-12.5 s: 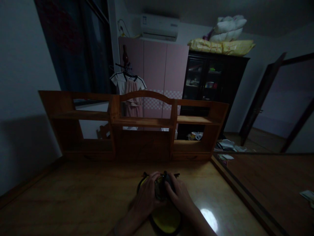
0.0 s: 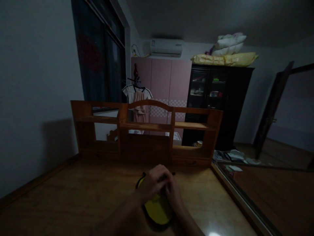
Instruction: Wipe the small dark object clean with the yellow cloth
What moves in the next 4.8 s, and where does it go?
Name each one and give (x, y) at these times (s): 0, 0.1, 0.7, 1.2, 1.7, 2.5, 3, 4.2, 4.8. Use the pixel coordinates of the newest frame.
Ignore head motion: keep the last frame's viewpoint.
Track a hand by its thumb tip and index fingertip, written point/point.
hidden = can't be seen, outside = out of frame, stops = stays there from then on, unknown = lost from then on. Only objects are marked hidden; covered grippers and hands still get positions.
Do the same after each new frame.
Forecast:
left hand: (173, 180)/(172, 181) (158, 167)/(161, 169) (160, 196)/(163, 172) (160, 192)/(160, 171) (163, 194)/(161, 173) (162, 192)/(159, 171) (162, 193)/(162, 172) (164, 194)/(160, 172) (163, 196)/(161, 173)
right hand: (168, 180)/(166, 175) (168, 181)/(165, 176) (168, 179)/(163, 176) (166, 184)/(163, 169) (167, 180)/(165, 176) (166, 185)/(165, 171) stops

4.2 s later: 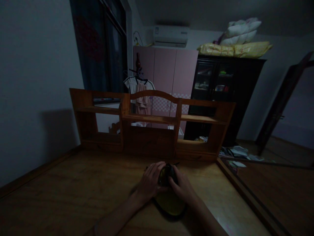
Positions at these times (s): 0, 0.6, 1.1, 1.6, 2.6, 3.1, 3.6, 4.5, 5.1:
left hand: (169, 188)/(166, 165) (169, 189)/(167, 167) (167, 189)/(169, 168) (167, 188)/(169, 168) (168, 189)/(169, 168) (168, 189)/(169, 169) (169, 192)/(171, 172) (168, 187)/(168, 166) (167, 183)/(165, 163)

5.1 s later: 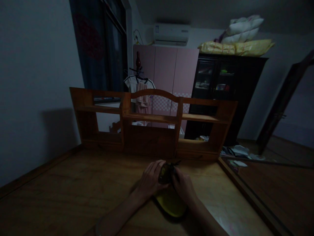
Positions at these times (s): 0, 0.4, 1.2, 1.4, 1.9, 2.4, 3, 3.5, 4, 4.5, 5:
yellow cloth with dark trim: (169, 197) (168, 197) (161, 199) stops
left hand: (169, 183)/(166, 163) (167, 179)/(163, 160) (167, 181)/(161, 159) (167, 180)/(160, 159) (168, 184)/(163, 162) (169, 187)/(166, 164) (170, 189)/(167, 165) (169, 190)/(168, 166) (169, 190)/(168, 166) (170, 190)/(167, 166) (169, 183)/(164, 163)
right hand: (174, 174)/(170, 167) (171, 174)/(168, 170) (171, 175)/(167, 167) (172, 173)/(169, 168) (173, 171)/(170, 166) (173, 171)/(170, 165) (173, 170)/(170, 167) (173, 171)/(170, 166) (175, 168)/(171, 166) (175, 168)/(170, 165) (173, 171)/(169, 165)

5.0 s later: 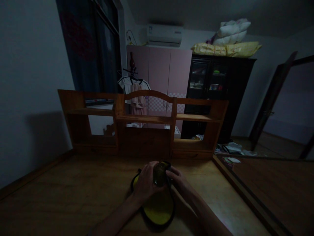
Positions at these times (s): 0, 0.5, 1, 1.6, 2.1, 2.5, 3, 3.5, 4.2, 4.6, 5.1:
small dark glossy round object: (160, 174) (165, 179) (166, 181) (162, 176) (158, 171) (157, 172) (162, 175) (158, 172) (161, 174) (163, 175) (164, 176)
yellow cloth with dark trim: (156, 201) (157, 202) (162, 203) (159, 197) stops
left hand: (164, 184)/(159, 164) (163, 187)/(169, 168) (163, 192)/(169, 168) (160, 186)/(162, 165) (159, 179)/(156, 162) (159, 180)/(156, 162) (160, 184)/(162, 165) (156, 179)/(157, 162) (156, 182)/(161, 163) (160, 182)/(162, 164) (159, 185)/(164, 166)

